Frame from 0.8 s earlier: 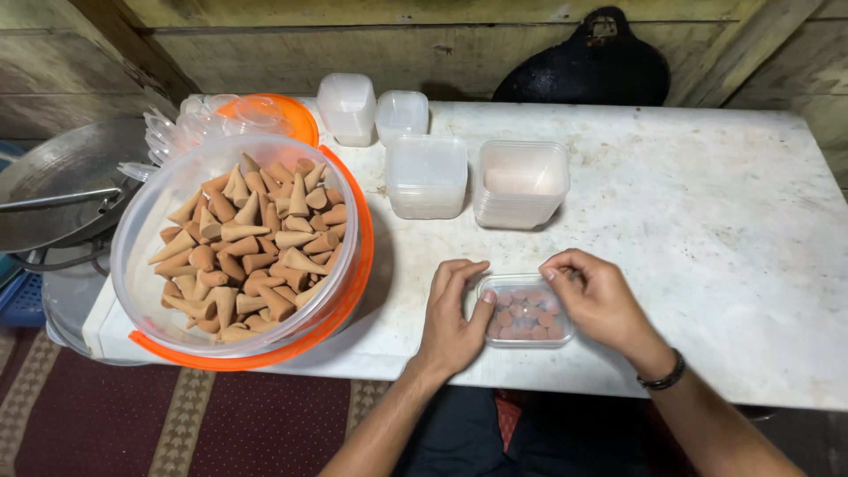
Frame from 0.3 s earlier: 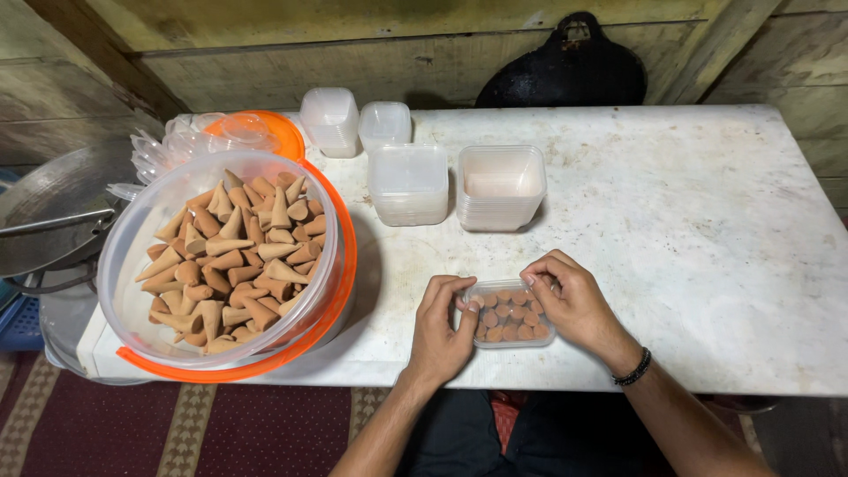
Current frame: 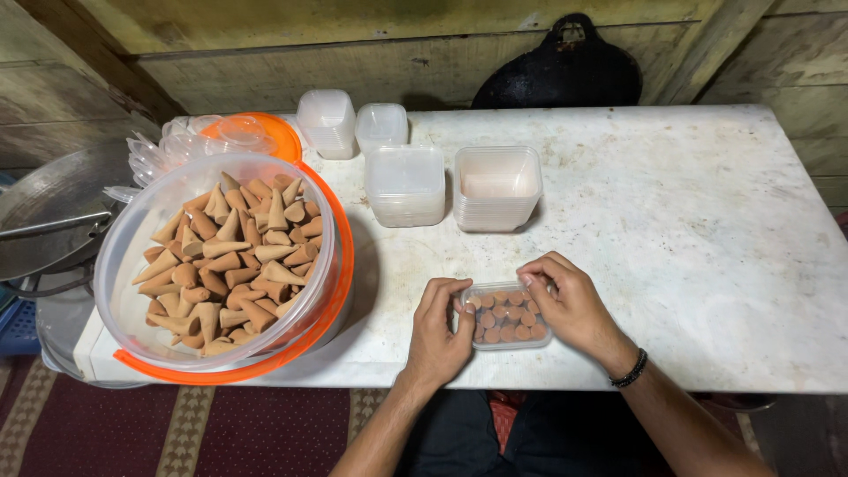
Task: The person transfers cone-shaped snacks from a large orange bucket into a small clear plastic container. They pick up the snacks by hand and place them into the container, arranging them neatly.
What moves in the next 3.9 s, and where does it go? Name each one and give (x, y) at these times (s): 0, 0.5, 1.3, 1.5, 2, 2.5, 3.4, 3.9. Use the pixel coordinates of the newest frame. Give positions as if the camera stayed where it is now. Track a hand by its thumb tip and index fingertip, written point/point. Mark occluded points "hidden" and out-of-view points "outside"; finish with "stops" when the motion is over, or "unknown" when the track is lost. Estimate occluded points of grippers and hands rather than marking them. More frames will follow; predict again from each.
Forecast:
left hand: (466, 305)/(471, 284) (499, 341)/(483, 284) (489, 341)/(472, 282) (489, 341)/(470, 282) (487, 341)/(467, 281) (492, 283)/(495, 265) (513, 279)/(512, 283) (500, 278)/(497, 286)
right hand: (527, 276)/(519, 276) (502, 349)/(506, 282) (530, 332)/(530, 276) (536, 328)/(540, 277) (544, 309)/(542, 272) (542, 302)/(533, 277) (533, 294)/(523, 294) (527, 292)/(522, 296)

